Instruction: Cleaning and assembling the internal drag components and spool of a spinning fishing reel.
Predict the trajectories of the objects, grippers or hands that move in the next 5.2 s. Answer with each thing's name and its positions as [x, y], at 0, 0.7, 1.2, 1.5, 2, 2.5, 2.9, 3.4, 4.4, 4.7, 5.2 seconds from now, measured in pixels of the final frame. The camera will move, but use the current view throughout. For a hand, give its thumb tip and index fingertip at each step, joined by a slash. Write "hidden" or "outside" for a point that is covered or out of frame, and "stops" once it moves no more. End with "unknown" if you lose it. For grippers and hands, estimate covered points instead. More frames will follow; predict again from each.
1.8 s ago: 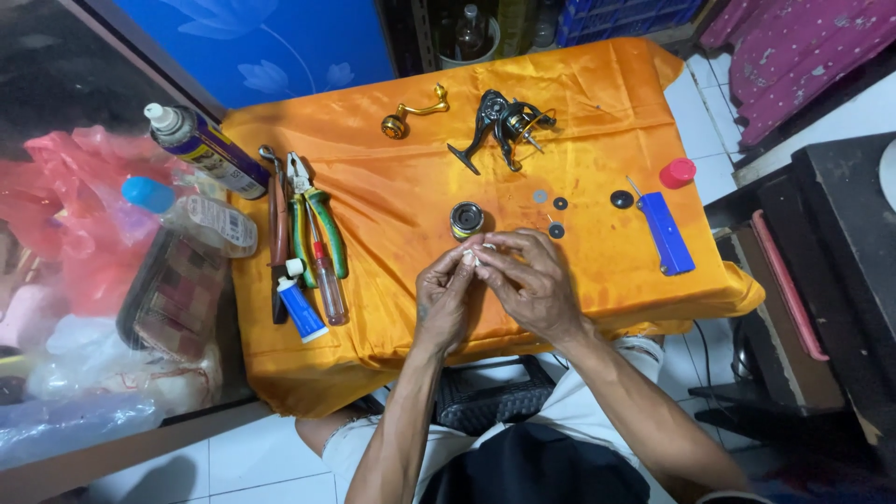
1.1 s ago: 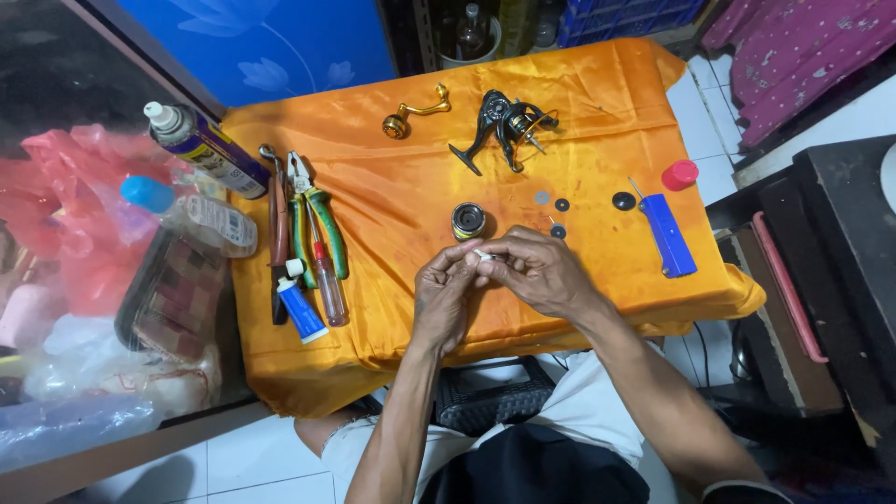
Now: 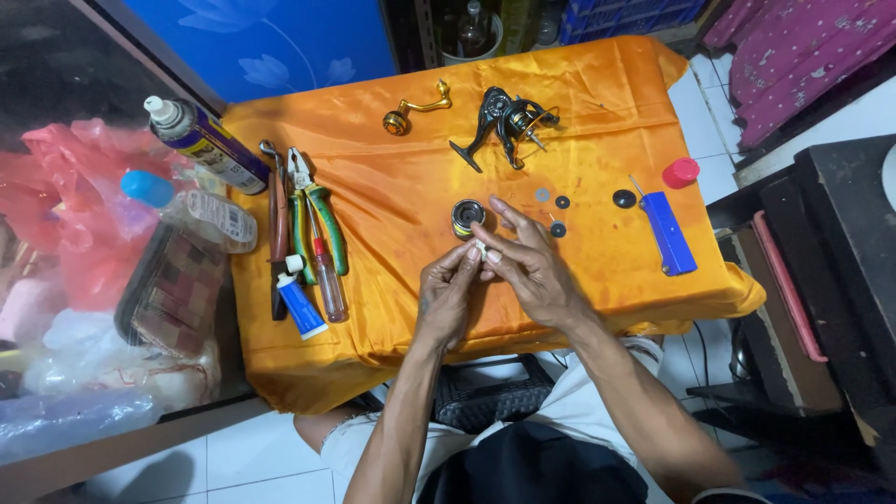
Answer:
crumpled white tissue: [480, 251] [490, 261] [491, 253] [491, 252] [489, 252] [491, 258] [485, 254] [487, 255] [497, 254] [538, 256] [513, 247]
left hand: [482, 250]/[488, 233] [494, 264]/[496, 247] [487, 255]/[488, 241] [493, 256]/[496, 241] [481, 252]/[486, 239] [486, 260]/[493, 244] [478, 254]/[486, 240] [485, 254]/[493, 243] [497, 268]/[494, 253] [491, 258]/[445, 191] [496, 243]/[482, 214]
right hand: [492, 253]/[472, 223] [500, 244]/[486, 234] [510, 242]/[500, 225] [503, 256]/[500, 242] [516, 254]/[516, 238] [515, 244]/[513, 225] [534, 252]/[514, 227] [511, 262]/[508, 236] [501, 274]/[488, 249] [541, 263]/[528, 239] [519, 259]/[510, 242]

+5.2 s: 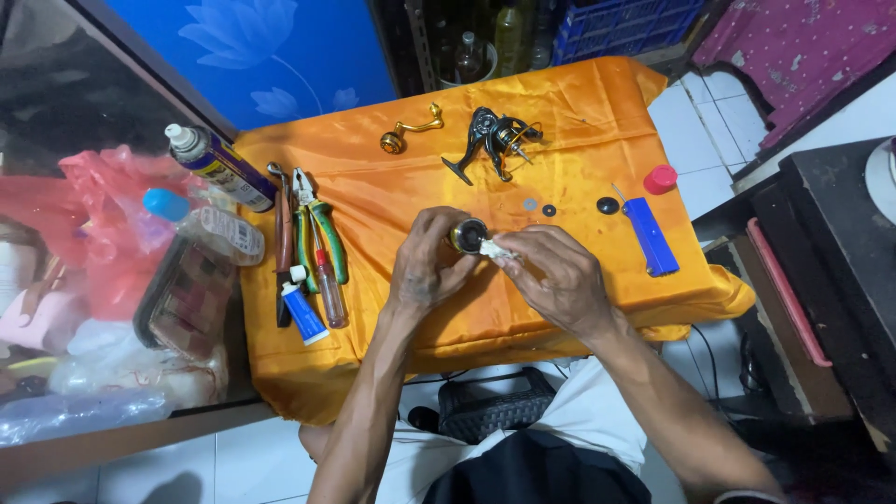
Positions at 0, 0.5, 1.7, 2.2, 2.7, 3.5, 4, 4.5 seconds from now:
crumpled white tissue: [494, 249] [491, 248] [508, 228] [522, 241] [487, 225] [482, 229] [511, 236] [535, 241]
black and gold reel spool: [469, 235] [485, 243] [501, 228] [477, 234] [484, 244] [470, 223] [476, 230] [447, 237]
left hand: [484, 249]/[469, 222] [489, 249]/[492, 226] [489, 227]/[488, 218] [487, 243]/[486, 220] [497, 254]/[490, 234] [488, 238]/[458, 166] [485, 246]/[452, 169] [477, 249]/[468, 195]
right hand: [501, 259]/[491, 245] [502, 258]/[493, 252] [503, 235]/[503, 238] [532, 251]/[539, 247] [502, 237]/[480, 215] [499, 237]/[486, 217] [485, 209]/[474, 195] [542, 241]/[535, 225]

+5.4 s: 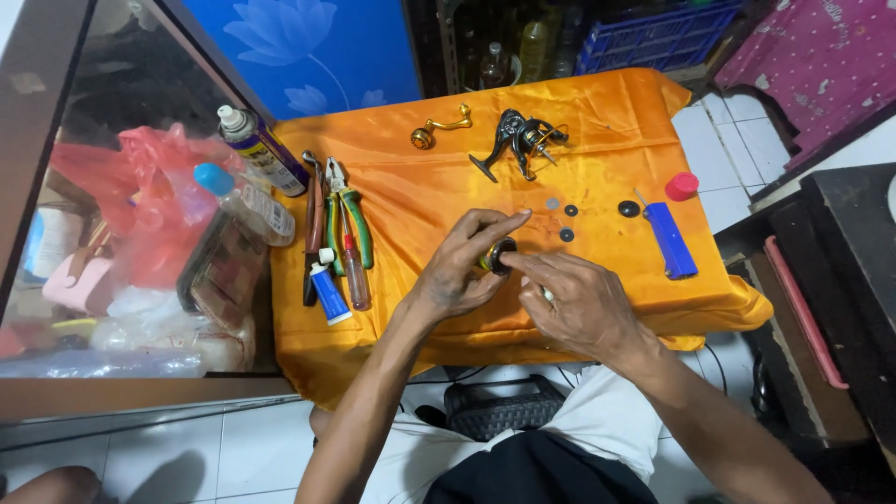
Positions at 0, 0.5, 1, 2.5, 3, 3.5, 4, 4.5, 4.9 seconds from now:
crumpled white tissue: [547, 294] [521, 235] hidden hidden hidden hidden hidden hidden hidden
black and gold reel spool: [498, 256] [480, 252] [497, 239] [487, 229] [491, 238] stops
blue-handled pick tool: [669, 239] [669, 239] [669, 239] [533, 218] [545, 229] [548, 219] stops
left hand: [514, 259]/[524, 215] [511, 260]/[503, 207] [524, 257]/[528, 211] [511, 241]/[511, 220] [514, 246]/[514, 226] [517, 251]/[518, 235] stops
right hand: [530, 278]/[499, 254] [517, 244]/[527, 214] [570, 224]/[574, 206] [531, 244]/[519, 242] [534, 236]/[511, 231] [535, 234]/[506, 225] [529, 228]/[514, 233] [529, 229]/[519, 235] [528, 235]/[521, 240]

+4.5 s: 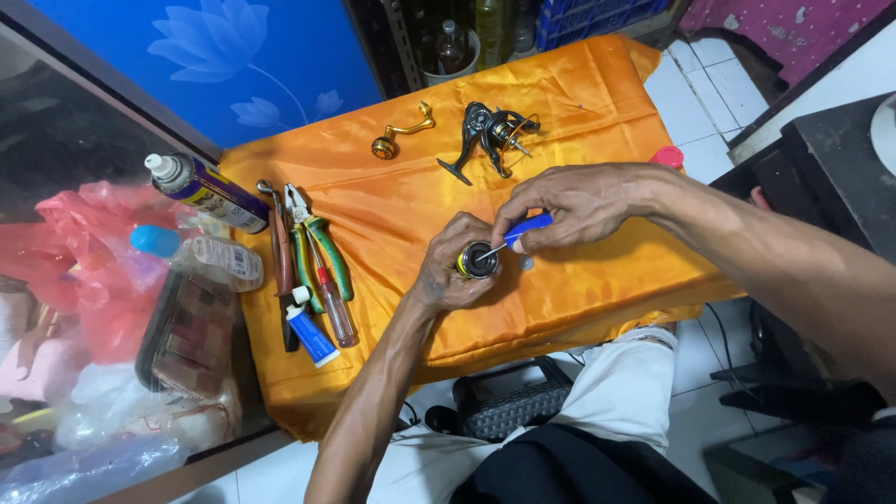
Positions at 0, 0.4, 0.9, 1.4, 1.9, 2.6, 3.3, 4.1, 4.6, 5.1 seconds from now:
black and gold reel spool: [477, 260] [477, 260] [476, 258] [480, 263] [482, 265] [483, 262] [470, 238] [455, 185] [451, 178] [431, 208]
blue-handled pick tool: [531, 225] [530, 228] [530, 230] [532, 228] [535, 230] [536, 233] [563, 227] [513, 263] [511, 271] [571, 273]
left hand: [503, 267]/[501, 247] [502, 264]/[501, 247] [500, 262]/[497, 244] [503, 266]/[502, 250] [506, 270]/[507, 250] [505, 266]/[506, 246] [468, 244]/[499, 211] [442, 200]/[461, 178] [434, 194]/[449, 167] [439, 229]/[454, 188]
right hand: [513, 247]/[503, 252] [513, 255]/[506, 258] [513, 251]/[498, 250] [519, 251]/[509, 255] [524, 253]/[516, 262] [525, 254]/[504, 251] [543, 245]/[517, 232] [490, 221]/[479, 198] [492, 228]/[477, 207] [552, 254]/[540, 225]

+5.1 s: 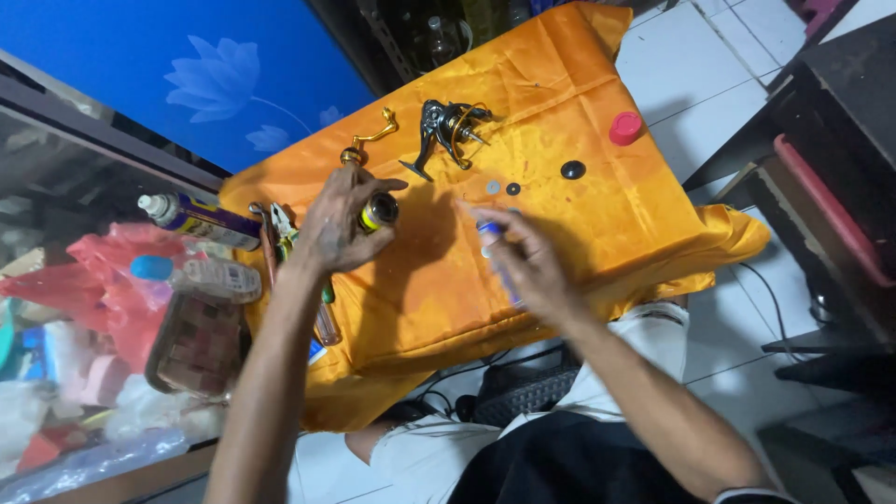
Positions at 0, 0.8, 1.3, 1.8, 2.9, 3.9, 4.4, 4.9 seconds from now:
crumpled white tissue: hidden hidden hidden [438, 220] [441, 230] [438, 241] [417, 238] [436, 240]
black and gold reel spool: [378, 211] [411, 250] [408, 247] [398, 257] [433, 231] [435, 238] [420, 235] [430, 239]
blue-handled pick tool: [500, 259] [577, 212] [591, 213] stops
left hand: [389, 230]/[398, 190] [442, 261]/[422, 207] [441, 250]/[401, 195] [432, 260]/[393, 205] [435, 243]/[416, 179] [424, 252]/[413, 181] [426, 245]/[394, 179] [432, 253]/[404, 183]
right hand: [487, 242]/[475, 215] [574, 215]/[557, 193] [461, 257]/[434, 222] [440, 234]/[429, 214] [439, 233]/[449, 218] [435, 248]/[435, 243] [427, 242]/[424, 234] [442, 243]/[439, 227]

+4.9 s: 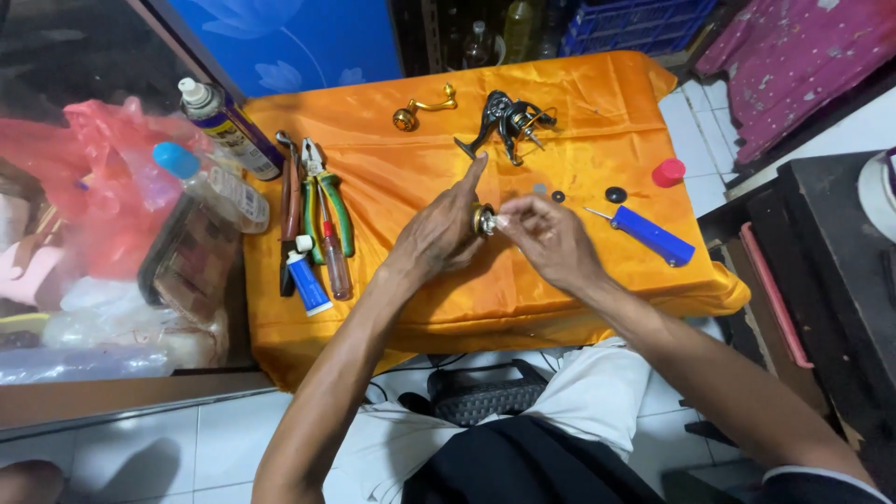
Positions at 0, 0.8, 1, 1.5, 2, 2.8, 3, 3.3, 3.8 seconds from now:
crumpled white tissue: [496, 221] [492, 214] [524, 210] [516, 241] [491, 230] [487, 231] [485, 224] [491, 222] [481, 207]
black and gold reel spool: [483, 220] [484, 214] [459, 218] [458, 230] [469, 230] [479, 229] [477, 224] [482, 216] [473, 206]
left hand: [478, 235]/[477, 158] [485, 224]/[478, 152] [480, 223]/[453, 154] [488, 234]/[455, 160] [492, 243]/[464, 161] [486, 244]/[470, 168] [482, 242]/[472, 168] [478, 223]/[479, 151] [472, 210]/[457, 142]
right hand: [502, 226]/[500, 210] [501, 220]/[498, 222] [536, 216]/[529, 219] [529, 249]/[530, 234] [505, 233]/[493, 219] [499, 245]/[483, 236] [497, 238]/[481, 229] [498, 228]/[489, 216] [502, 223]/[488, 216]

